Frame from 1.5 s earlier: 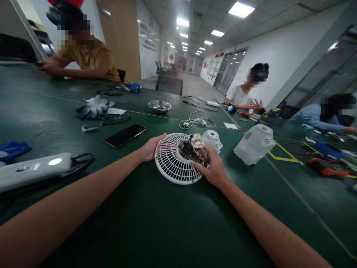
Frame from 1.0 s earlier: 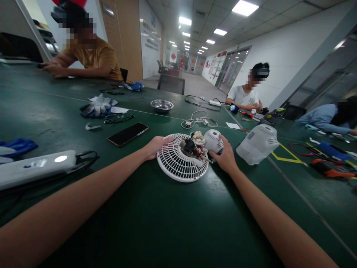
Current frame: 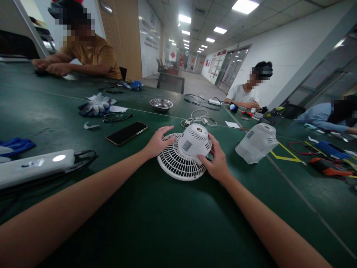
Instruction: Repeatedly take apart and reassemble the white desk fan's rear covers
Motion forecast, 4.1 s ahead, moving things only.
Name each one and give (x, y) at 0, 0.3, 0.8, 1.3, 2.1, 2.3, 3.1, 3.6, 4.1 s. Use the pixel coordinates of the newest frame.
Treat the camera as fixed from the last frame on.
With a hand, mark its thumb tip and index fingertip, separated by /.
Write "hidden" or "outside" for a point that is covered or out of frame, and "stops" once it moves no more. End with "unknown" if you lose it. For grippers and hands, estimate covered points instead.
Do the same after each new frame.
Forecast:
white round fan grille with motor: (181, 157) (180, 164) (179, 171) (181, 166) (186, 164) (186, 164) (185, 157) (192, 147) (190, 150)
white vented motor cover: (195, 141) (195, 146) (195, 149) (197, 151) (194, 151) (194, 151) (200, 143) (202, 149) (226, 141)
left hand: (176, 139)/(174, 127) (186, 158)/(188, 141) (185, 162)/(189, 147) (185, 158)/(191, 141) (188, 170)/(194, 133) (187, 170)/(194, 134) (172, 134)/(175, 134) (177, 139)/(178, 138) (175, 140)/(173, 142)
right hand: (199, 155)/(208, 133) (199, 160)/(205, 136) (197, 163)/(204, 135) (195, 169)/(204, 137) (198, 169)/(200, 141) (198, 170)/(199, 142) (199, 160)/(212, 134) (213, 148)/(203, 149) (218, 145)/(230, 135)

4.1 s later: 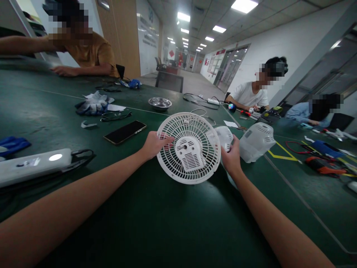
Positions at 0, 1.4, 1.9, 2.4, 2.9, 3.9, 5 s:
white round fan grille with motor: (189, 149) (183, 143) (183, 143) (183, 143) (182, 143) (183, 143) (187, 143)
white vented motor cover: (224, 140) (224, 147) (224, 147) hidden hidden hidden hidden
white vented motor cover: hidden hidden hidden hidden (270, 129) (242, 128) (212, 138)
stack of white motor covers: (255, 142) (270, 128) (237, 132) (258, 137) (257, 138) (254, 142) (254, 142)
right hand: (216, 144)/(228, 134) (252, 135)/(273, 136) (230, 138)/(246, 136) (255, 140)/(270, 139) (259, 138)/(276, 133) (236, 141)/(255, 131) (203, 149)/(199, 140)

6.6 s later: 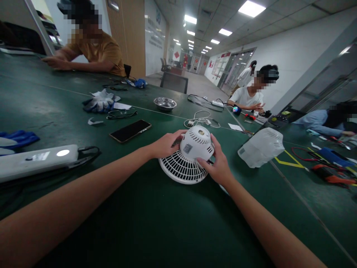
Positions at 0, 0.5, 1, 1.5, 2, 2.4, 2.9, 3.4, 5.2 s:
white round fan grille with motor: (183, 162) (181, 168) (182, 168) (182, 169) (182, 170) (181, 170) (185, 162) (189, 161) (203, 144)
left hand: (183, 146)/(191, 132) (191, 161)/(189, 147) (191, 161)/(190, 144) (190, 160)/(190, 145) (190, 161)/(189, 145) (191, 160)/(189, 145) (188, 155)/(194, 134) (192, 169)/(194, 126) (180, 135)/(182, 132)
right hand: (199, 159)/(211, 135) (199, 164)/(209, 137) (200, 163)/(208, 137) (201, 162)/(208, 137) (200, 163)/(208, 137) (200, 162)/(207, 137) (198, 163)/(212, 135) (202, 168)/(208, 141) unknown

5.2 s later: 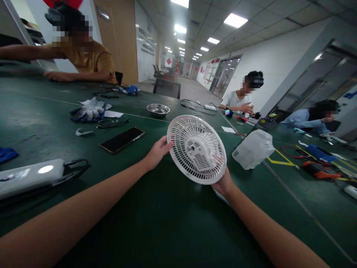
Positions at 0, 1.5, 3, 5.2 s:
white round fan grille with motor: (197, 150) (183, 150) stops
white vented motor cover: hidden hidden (237, 127) (219, 141)
stack of white motor covers: (253, 149) (250, 145) (231, 136) (246, 146)
left hand: (174, 142)/(176, 138) (170, 145)/(170, 144) stops

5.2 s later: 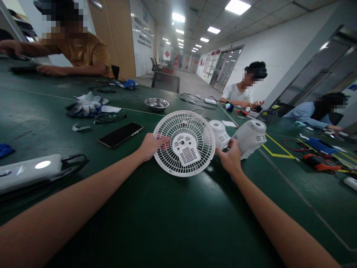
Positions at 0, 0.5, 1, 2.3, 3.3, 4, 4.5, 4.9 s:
white round fan grille with motor: (184, 144) (184, 141) (194, 145) (181, 157) (177, 171) stops
white vented motor cover: (219, 135) (208, 138) hidden (213, 137) (194, 150) stops
left hand: (170, 139)/(170, 138) (169, 135)/(168, 139) (174, 136)/(173, 134) (170, 139)/(174, 140) (185, 163)/(186, 147) stops
right hand: (214, 146)/(226, 138) (211, 145)/(207, 139) (210, 149)/(201, 145) (224, 138)/(216, 139) (198, 163)/(202, 137) (197, 160)/(201, 138) (195, 165)/(200, 138) (196, 163)/(198, 137)

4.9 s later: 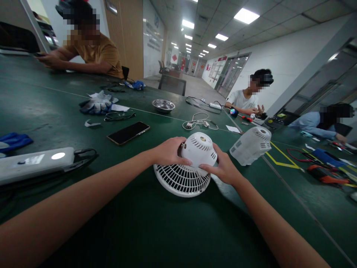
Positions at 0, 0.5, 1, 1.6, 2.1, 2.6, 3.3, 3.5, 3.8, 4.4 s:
white round fan grille with motor: (182, 171) (184, 164) (186, 163) (188, 163) (190, 157) (198, 147) (190, 148) stops
white vented motor cover: (200, 151) (200, 148) (197, 150) (199, 151) (203, 145) (207, 150) (228, 148) stops
stack of white motor covers: (251, 146) (251, 146) (251, 146) (251, 146) (251, 146) (251, 146) (251, 146) (256, 143) (255, 144) (265, 131)
left hand: (191, 163)/(193, 147) (188, 156)/(191, 141) (191, 170)/(195, 128) (194, 170)/(196, 134) (176, 136)/(176, 133) (181, 140)/(181, 136) (178, 141)/(175, 141) stops
right hand: (201, 165)/(203, 140) (197, 162)/(209, 136) (201, 169)/(206, 140) (196, 168)/(207, 140) (203, 162)/(215, 138) (215, 151)/(203, 154) (223, 154)/(232, 143) (230, 149)/(240, 141) (246, 150)/(269, 144) (247, 141)/(267, 140)

